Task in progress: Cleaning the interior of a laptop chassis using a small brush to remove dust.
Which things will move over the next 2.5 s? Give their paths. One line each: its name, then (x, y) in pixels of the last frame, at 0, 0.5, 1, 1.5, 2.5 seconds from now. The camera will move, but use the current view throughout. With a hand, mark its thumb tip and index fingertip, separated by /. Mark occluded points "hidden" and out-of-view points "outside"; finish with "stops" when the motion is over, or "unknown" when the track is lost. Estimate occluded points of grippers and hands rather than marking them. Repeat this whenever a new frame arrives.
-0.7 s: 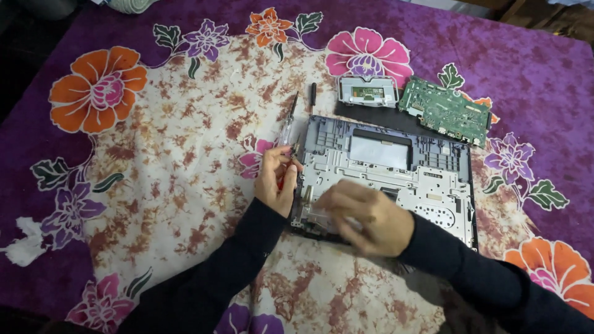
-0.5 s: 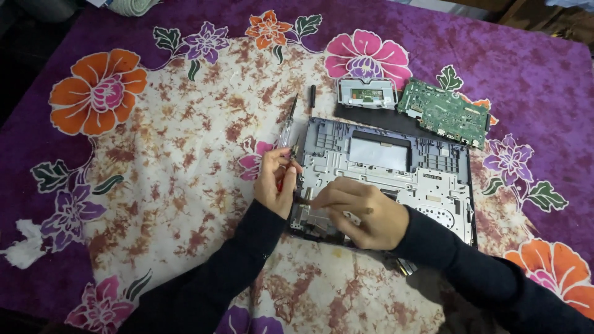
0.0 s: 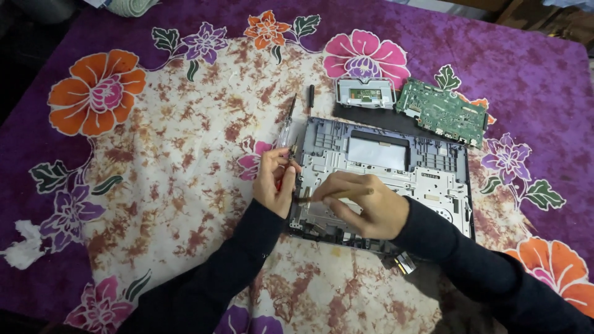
small wooden-handled brush: (334, 196) (339, 169) (337, 159) (340, 174) (349, 172)
small red-handled screwdriver: (285, 175) (284, 173) (275, 165) (281, 180) (284, 182)
left hand: (289, 166)/(287, 151) (286, 167)/(283, 151) (284, 167)/(279, 151) (301, 181)/(292, 177) (305, 181)/(291, 172)
right hand: (324, 197)/(321, 205) (327, 170)/(332, 184) (325, 163)/(327, 174) (329, 177)/(332, 189) (342, 172)/(344, 188)

